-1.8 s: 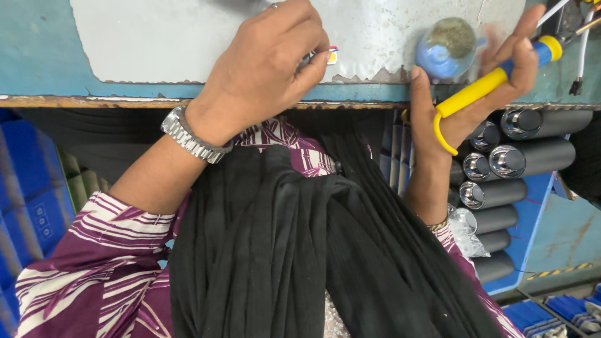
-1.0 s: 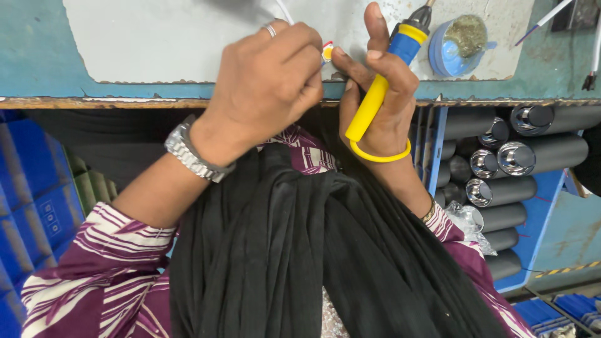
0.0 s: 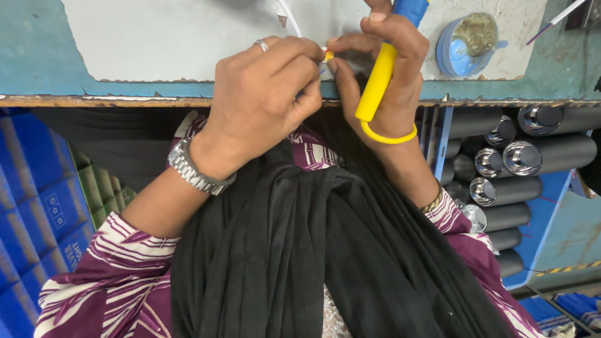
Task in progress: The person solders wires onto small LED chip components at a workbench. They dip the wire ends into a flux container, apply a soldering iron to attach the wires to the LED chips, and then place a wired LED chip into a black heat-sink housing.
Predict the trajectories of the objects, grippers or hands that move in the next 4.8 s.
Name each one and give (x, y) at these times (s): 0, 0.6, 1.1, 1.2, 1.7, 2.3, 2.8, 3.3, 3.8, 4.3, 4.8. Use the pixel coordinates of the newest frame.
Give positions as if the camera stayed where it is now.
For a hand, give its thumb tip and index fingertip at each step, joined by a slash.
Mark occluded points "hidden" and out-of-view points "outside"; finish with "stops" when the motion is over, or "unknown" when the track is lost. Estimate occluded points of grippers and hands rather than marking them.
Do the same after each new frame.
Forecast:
yellow and blue soldering iron: (402, 23) (416, 36) (458, 83) (466, 90) (552, 118) (497, 114) (500, 124) (479, 127) (410, 115) (507, 137) (516, 127)
yellow and white LED chip: (328, 55) (330, 58) (332, 56) (333, 55) hidden hidden hidden (322, 59) (270, 54) (321, 60) (330, 60)
white cable with red and blue leads: (292, 19) (295, 21) (297, 19) (298, 19) (298, 17) (299, 16) (297, 16) (278, 10) (212, 3) (276, 15) (293, 24)
left hand: (309, 75)/(303, 77) (311, 82)/(307, 76) (313, 81)/(310, 74) (314, 80)/(312, 72) (320, 81)/(315, 71) (318, 76)/(314, 70) (321, 79)/(317, 70) (306, 88)/(302, 75) (256, 63)/(251, 65) (305, 76)/(315, 56) (311, 75)/(328, 47)
right hand: (336, 59)/(379, 26) (347, 65)/(394, 35) (399, 89)/(444, 82) (421, 95)/(464, 85) (557, 133)/(574, 96) (482, 113)/(493, 90) (484, 121)/(492, 101) (453, 119)/(465, 104) (395, 115)/(398, 98) (489, 132)/(496, 109) (506, 125)/(512, 109)

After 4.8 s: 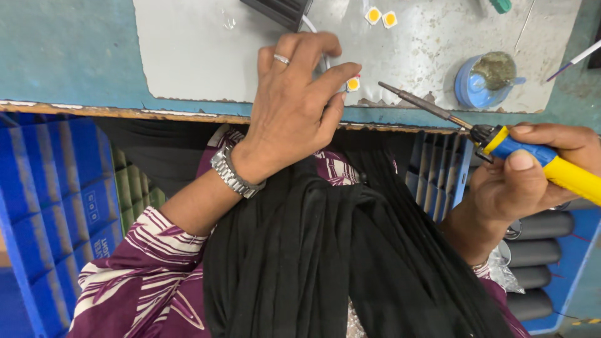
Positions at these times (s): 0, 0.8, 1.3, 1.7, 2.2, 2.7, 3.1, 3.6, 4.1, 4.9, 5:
yellow and blue soldering iron: (535, 158) (533, 159) (501, 164) (494, 162) (493, 161) (498, 151) (520, 157) (501, 152) (496, 150) (507, 144) (507, 144)
white cable with red and blue leads: (321, 52) (335, 47) (330, 52) (331, 53) (332, 53) (332, 54) (333, 54) stops
left hand: (334, 97)/(351, 73) (332, 81)/(351, 77) (331, 90)/(349, 84) (333, 93)/(348, 85) stops
right hand: (524, 154)/(532, 139) (524, 156)/(533, 140) (482, 160)/(492, 138) (477, 156)/(485, 138) (471, 154)/(480, 138) (469, 145)/(477, 132) (490, 143)/(505, 128) (475, 139)/(487, 130) (464, 139)/(477, 129) (482, 130)/(493, 121) (482, 128)/(491, 121)

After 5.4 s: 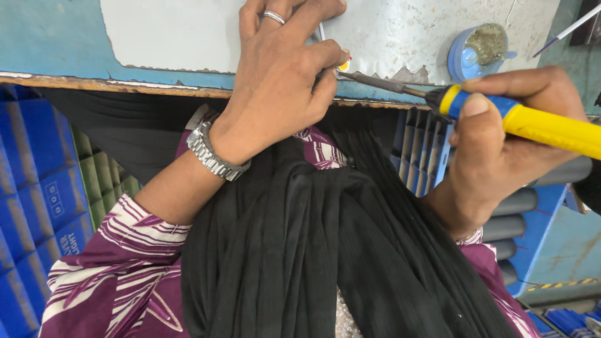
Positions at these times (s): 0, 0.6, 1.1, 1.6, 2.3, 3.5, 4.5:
yellow and blue soldering iron: (500, 113) (503, 113) (495, 115) (530, 102) (517, 109) (497, 112) (503, 114)
right hand: (481, 92)/(482, 96) (484, 93)/(486, 96) (472, 93)/(481, 94) (505, 80)/(500, 83) (497, 91)/(499, 87) (469, 106)/(478, 95) (475, 98)/(484, 94)

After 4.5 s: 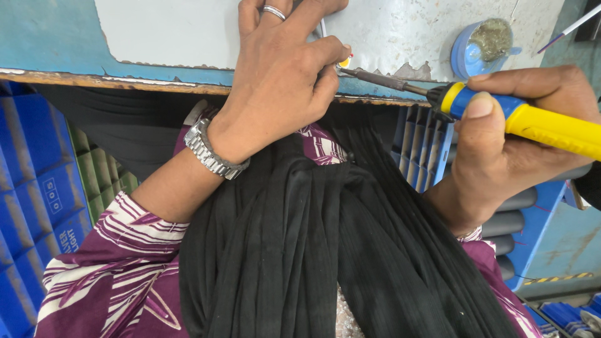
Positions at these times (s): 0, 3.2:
yellow and white LED chip: (345, 62) (362, 12)
white cable with red and blue leads: (323, 27) (326, 13)
left hand: (324, 68)/(337, 61) (302, 12)/outside
right hand: (477, 96)/(486, 91) (591, 42)/(587, 40)

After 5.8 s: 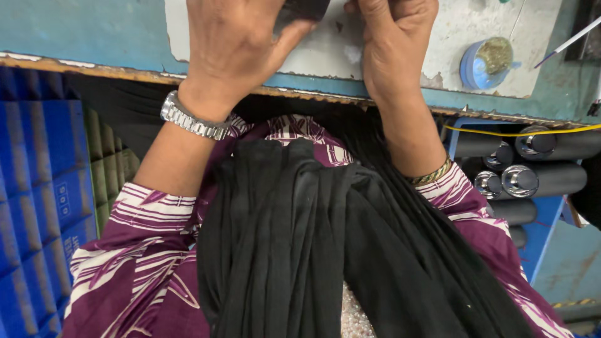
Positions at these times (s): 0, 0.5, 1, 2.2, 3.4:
white cable with red and blue leads: hidden hidden outside outside (493, 115)
black finned heat-sink housing: hidden hidden (296, 15) (285, 15) (432, 119)
right hand: outside outside/(366, 2) outside outside (506, 112)/(494, 98)

